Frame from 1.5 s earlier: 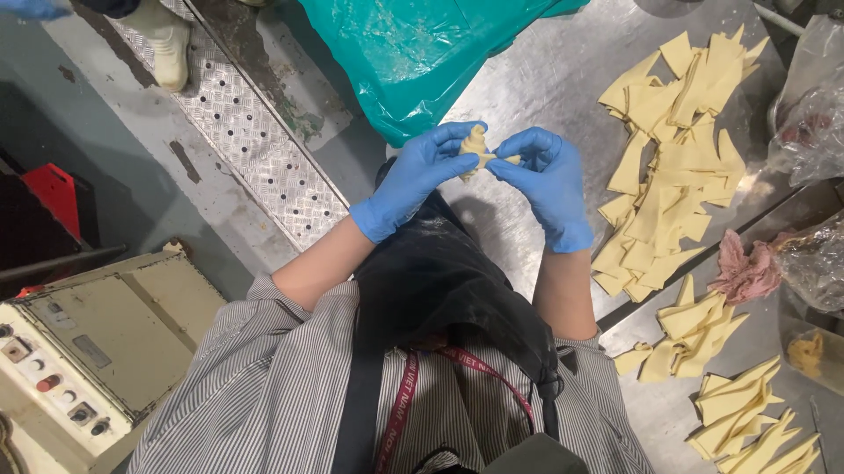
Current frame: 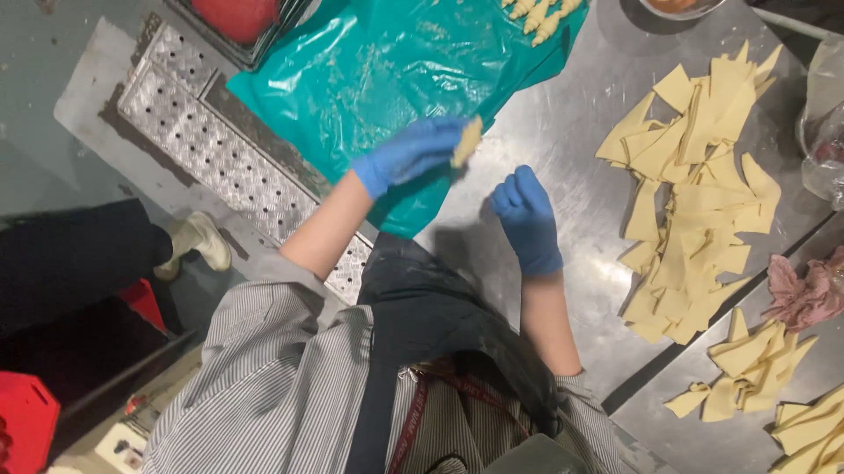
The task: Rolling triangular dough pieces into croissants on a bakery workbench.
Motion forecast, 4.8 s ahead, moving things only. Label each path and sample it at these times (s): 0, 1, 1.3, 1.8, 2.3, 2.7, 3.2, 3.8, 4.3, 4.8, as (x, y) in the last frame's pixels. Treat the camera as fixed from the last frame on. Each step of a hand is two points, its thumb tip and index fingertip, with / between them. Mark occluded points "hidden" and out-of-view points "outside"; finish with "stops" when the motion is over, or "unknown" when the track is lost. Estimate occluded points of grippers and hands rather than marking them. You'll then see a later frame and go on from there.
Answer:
rolled dough croissant: (467, 141) outside hidden hidden hidden hidden hidden hidden hidden hidden
triangular dough piece: hidden hidden hidden (655, 222) (552, 257) (526, 265) (512, 265) (478, 249) (507, 264) (510, 263)
left hand: (454, 136)/(474, 123) (480, 150)/(484, 135) (500, 230)/(509, 225) (458, 237)/(464, 229) (532, 268)/(534, 242) (520, 270)/(524, 254) (509, 252)/(510, 252) (466, 242)/(468, 245) (493, 278)/(502, 272) (505, 295)/(503, 296)
right hand: (519, 191)/(522, 207) (608, 242)/(603, 238) (643, 220)/(659, 214) (629, 233)/(641, 233) (564, 255)/(565, 243) (530, 282)/(541, 263) (512, 277)/(525, 250) (640, 278)/(664, 274) (505, 271)/(495, 257) (514, 237)/(506, 236)

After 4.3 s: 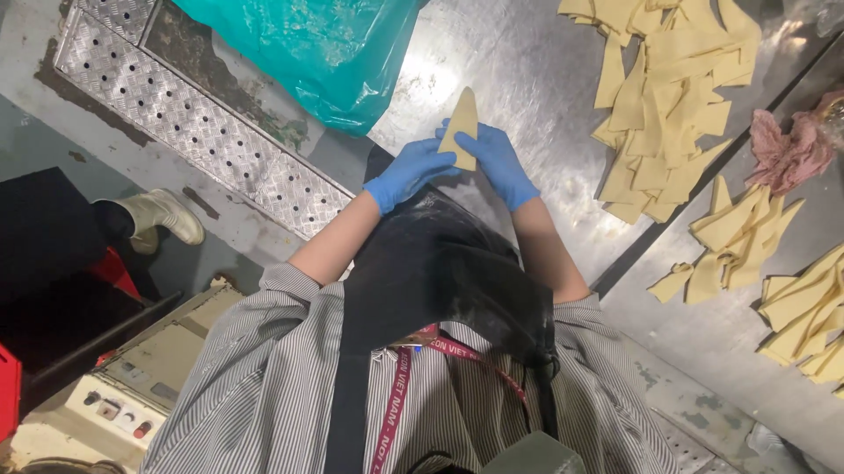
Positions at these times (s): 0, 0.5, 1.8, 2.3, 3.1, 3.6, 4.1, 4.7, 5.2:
triangular dough piece: (462, 130) (469, 133) (462, 127) (461, 117) (465, 99) (459, 106) (459, 98) stops
left hand: (448, 151)/(461, 144) (468, 170)/(469, 174) (466, 173)/(453, 189) (448, 173)/(439, 160) (455, 145)/(453, 145) (443, 151)/(441, 148) (452, 150)/(451, 137) (453, 139)/(451, 124) (453, 139)/(452, 118)
right hand: (457, 136)/(447, 125) (467, 96)/(461, 100) (469, 43)/(466, 26) (471, 144)/(472, 132) (462, 150)/(466, 144) (469, 152)/(472, 148) (458, 147)/(468, 143) (456, 141)/(468, 138) (458, 136)/(466, 134)

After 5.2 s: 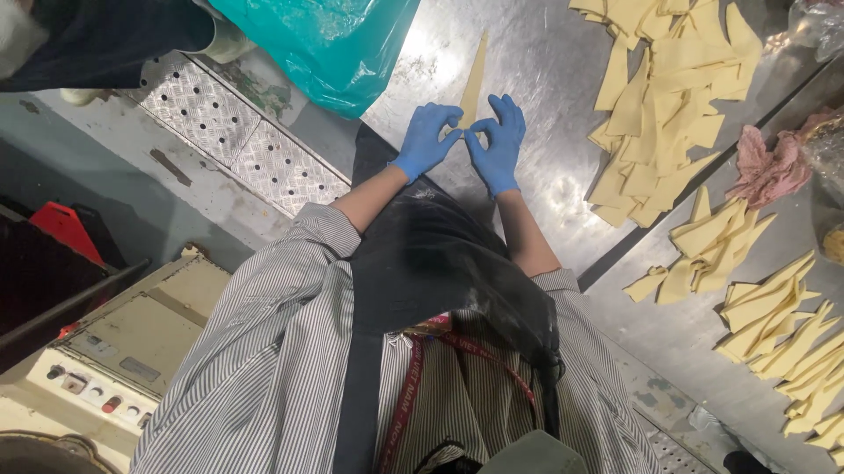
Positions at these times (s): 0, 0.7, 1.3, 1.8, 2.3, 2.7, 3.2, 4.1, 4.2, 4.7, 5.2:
triangular dough piece: (472, 92) (472, 100) (493, 100) (431, 89) (428, 108) (432, 106) (415, 106) (414, 134) (415, 121) outside outside
left hand: (459, 136)/(461, 115) (458, 142)/(471, 132) (488, 124)/(490, 104) (425, 93)/(428, 63) (418, 124)/(424, 92) (426, 130)/(430, 89) (420, 133)/(416, 78) (395, 132)/(412, 110) (400, 124)/(423, 111) outside outside
right hand: (464, 133)/(473, 132) (490, 114)/(489, 112) (526, 95)/(516, 88) (450, 104)/(456, 110) (453, 123)/(457, 115) (450, 129)/(452, 115) (446, 124)/(446, 105) (427, 140)/(447, 121) (428, 130)/(454, 113) (473, 79)/(474, 93) (466, 84)/(469, 96)

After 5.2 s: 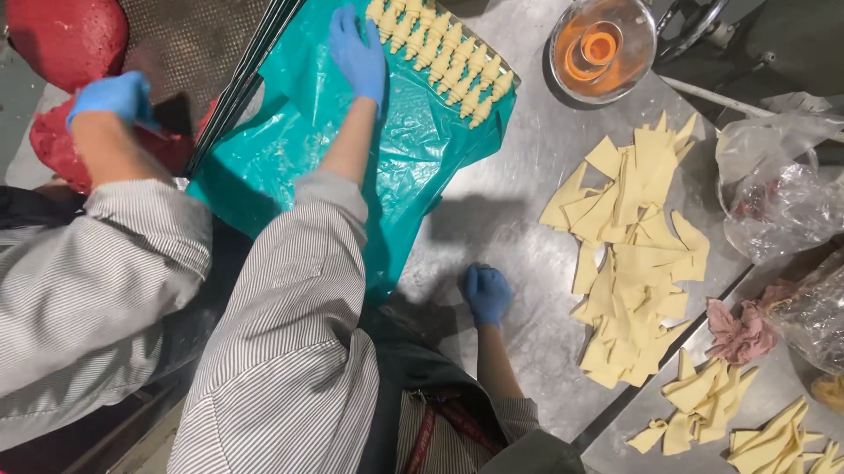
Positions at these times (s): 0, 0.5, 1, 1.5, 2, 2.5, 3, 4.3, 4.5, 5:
triangular dough piece: (584, 270) (584, 270) (584, 270) (584, 275) (525, 304) (459, 321) (445, 315) (451, 306) (452, 299) (452, 299)
left hand: (371, 21)/(348, 5) (441, 285)/(437, 296) (451, 300)/(443, 316) (449, 294)/(442, 309) (457, 287)/(456, 298) (466, 322)/(476, 330) (455, 317)/(458, 322) (461, 329)/(442, 351) (422, 310)/(411, 336) (387, 329)/(372, 311)
right hand: (470, 268)/(474, 276) (486, 281)/(483, 270) (549, 282)/(548, 274) (582, 274)/(589, 262) (529, 289)/(534, 285) (462, 304)/(462, 289) (447, 303)/(443, 304) (454, 247)/(463, 229) (475, 264)/(483, 246) (480, 306)/(481, 295)

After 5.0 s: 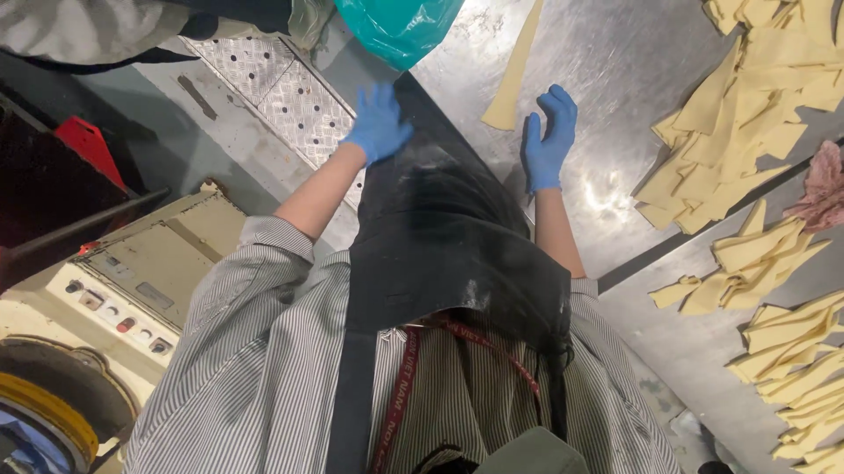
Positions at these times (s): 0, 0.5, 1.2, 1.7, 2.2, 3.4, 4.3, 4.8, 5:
triangular dough piece: (510, 79) (519, 86) (516, 84) (512, 82) (514, 76) (513, 83) (519, 117) (536, 134) (520, 121)
left hand: (410, 124)/(396, 98) (488, 145)/(492, 131) (490, 127)/(490, 123) (489, 122)/(491, 116) (496, 118)/(496, 111) (501, 123)/(514, 110) (510, 109)/(523, 91) (517, 126)/(538, 99) (516, 127)/(531, 89)
right hand: (533, 115)/(540, 99) (505, 143)/(509, 134) (499, 133)/(505, 131) (492, 133)/(506, 131) (499, 120)/(507, 120) (554, 91)/(547, 87) (547, 125)/(551, 118) (551, 140)/(558, 126) (537, 127)/(544, 111)

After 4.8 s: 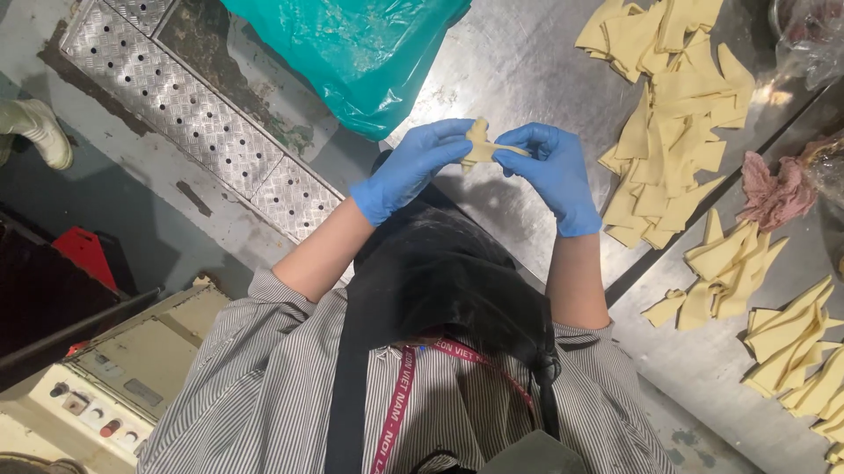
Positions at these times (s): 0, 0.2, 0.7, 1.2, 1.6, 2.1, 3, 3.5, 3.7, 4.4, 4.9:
triangular dough piece: (479, 145) (468, 136) (427, 114) (397, 104) (369, 93) (391, 50) outside outside outside outside hidden
left hand: (466, 146)/(480, 125) (465, 148)/(473, 118) (417, 125)/(416, 91) (360, 108)/(361, 77) (332, 87)/(335, 63) (341, 9)/(367, 1) outside outside outside (469, 139)/(467, 145) (500, 166)/(502, 166)
right hand: (498, 155)/(502, 144) (484, 146)/(487, 133) (425, 124)/(431, 107) (387, 103)/(379, 90) (355, 84)/(357, 69) (382, 43)/(406, 32) (498, 122)/(489, 122) (487, 124)/(480, 123) (502, 115)/(507, 105) (626, 183)/(638, 178) (600, 181)/(609, 173)

